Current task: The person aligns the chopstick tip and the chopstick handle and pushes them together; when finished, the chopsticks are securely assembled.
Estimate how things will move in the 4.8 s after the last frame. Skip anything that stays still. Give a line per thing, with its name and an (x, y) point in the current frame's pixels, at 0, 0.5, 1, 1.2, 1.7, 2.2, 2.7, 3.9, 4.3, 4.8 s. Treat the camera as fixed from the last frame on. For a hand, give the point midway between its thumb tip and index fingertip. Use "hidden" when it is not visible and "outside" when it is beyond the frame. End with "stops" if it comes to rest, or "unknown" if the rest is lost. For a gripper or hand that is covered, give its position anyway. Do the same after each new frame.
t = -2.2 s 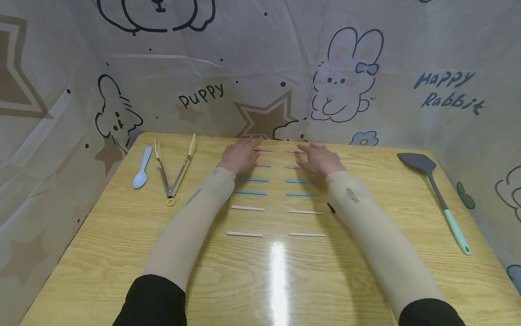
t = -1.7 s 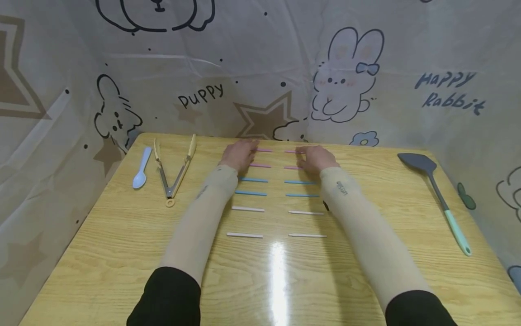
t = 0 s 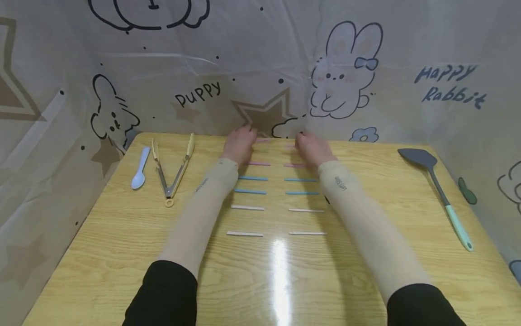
pink chopstick handle: (260, 139) (262, 133) (271, 142) (271, 144) (271, 144) (272, 147) (274, 146) (270, 143) (273, 149) (272, 158)
pink chopstick tip: (293, 146) (292, 134) (297, 142) (297, 145) (297, 145) (297, 147) (298, 146) (292, 144) (287, 148) (278, 156)
left hand: (253, 144) (254, 135) (264, 143) (263, 143) (265, 145) (266, 146) (267, 146) (263, 143) (264, 149) (267, 160)
right hand: (296, 148) (296, 137) (303, 145) (303, 146) (303, 147) (302, 149) (304, 147) (299, 146) (292, 148) (284, 157)

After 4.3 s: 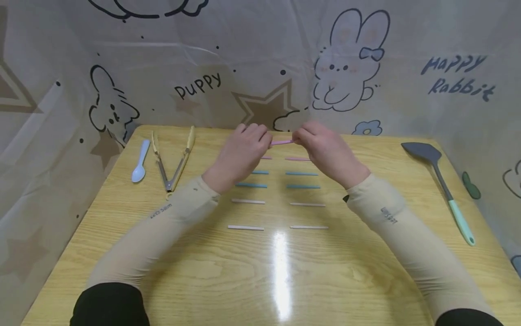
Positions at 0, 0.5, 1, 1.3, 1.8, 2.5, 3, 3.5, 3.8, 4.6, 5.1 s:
pink chopstick handle: (274, 143) (274, 153) (237, 151) (209, 177) (202, 180) (198, 183) (199, 181) stops
pink chopstick tip: (289, 142) (280, 150) (245, 138) (221, 148) (208, 154) stops
left hand: (265, 143) (268, 154) (232, 155) (216, 160) (206, 165) (203, 164) (238, 148) (260, 153) (259, 158) stops
right hand: (294, 142) (285, 151) (286, 151) (291, 153) (300, 157) stops

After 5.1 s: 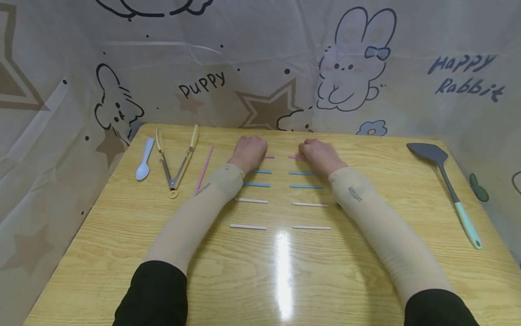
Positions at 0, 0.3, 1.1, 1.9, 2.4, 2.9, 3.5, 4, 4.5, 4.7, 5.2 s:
pink chopstick handle: (268, 157) (267, 157) (270, 144) (277, 138) (279, 137) (282, 142) (285, 144) stops
pink chopstick tip: (295, 157) (297, 157) (301, 146) (303, 138) (305, 138) (302, 141) (302, 144) stops
left hand: (261, 157) (262, 156) (263, 144) (268, 138) (270, 137) (272, 141) (271, 144) stops
right hand: (301, 158) (301, 156) (307, 145) (308, 140) (309, 139) (306, 142) (307, 146) stops

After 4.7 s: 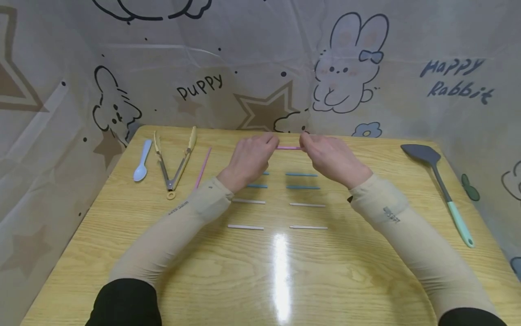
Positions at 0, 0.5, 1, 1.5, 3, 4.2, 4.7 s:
pink chopstick handle: (282, 148) (281, 147) (278, 147) (280, 148) (221, 176) (208, 187) (209, 188)
pink chopstick tip: (297, 148) (296, 148) (293, 148) (295, 148) (230, 159) (217, 159) (218, 159)
left hand: (266, 149) (266, 147) (263, 147) (265, 148) (222, 175) (210, 178) (209, 184)
right hand: (304, 150) (302, 149) (300, 149) (301, 150) (299, 161) (300, 168) (301, 169)

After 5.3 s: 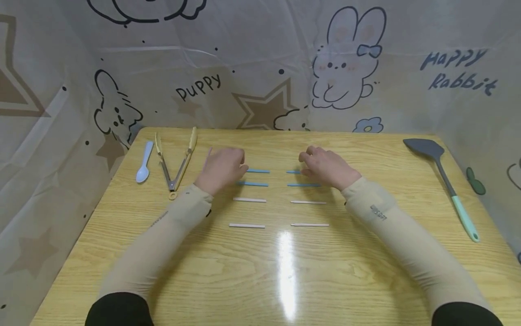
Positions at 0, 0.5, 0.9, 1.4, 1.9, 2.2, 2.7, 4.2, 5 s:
blue chopstick handle: (257, 171) (257, 171) (257, 171) (266, 170) (265, 171) (263, 172) (263, 163) (270, 149) (271, 150)
blue chopstick tip: (296, 172) (296, 172) (296, 172) (296, 172) (295, 172) (294, 172) (297, 162) (290, 150) (291, 151)
left hand: (242, 168) (261, 168) (262, 173) (262, 171) (258, 171) (258, 172) (259, 162) (265, 150) (267, 151)
right hand: (301, 167) (301, 169) (301, 172) (302, 173) (302, 173) (305, 170) (310, 163) (300, 151) (300, 153)

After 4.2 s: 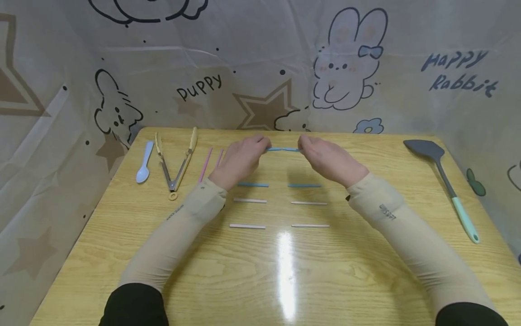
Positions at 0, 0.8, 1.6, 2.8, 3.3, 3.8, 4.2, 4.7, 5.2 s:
blue chopstick handle: (274, 149) (274, 151) (277, 153) (277, 155) (277, 155) (275, 162) (272, 165) (229, 183) (224, 188)
blue chopstick tip: (292, 150) (293, 152) (292, 154) (291, 155) (291, 155) (287, 159) (281, 162) (241, 156) (230, 159)
left hand: (266, 150) (268, 152) (269, 154) (266, 156) (265, 157) (266, 164) (264, 167) (232, 172) (227, 172)
right hand: (301, 152) (301, 153) (301, 154) (305, 155) (301, 156) (299, 156) (289, 157) (285, 163) (288, 167)

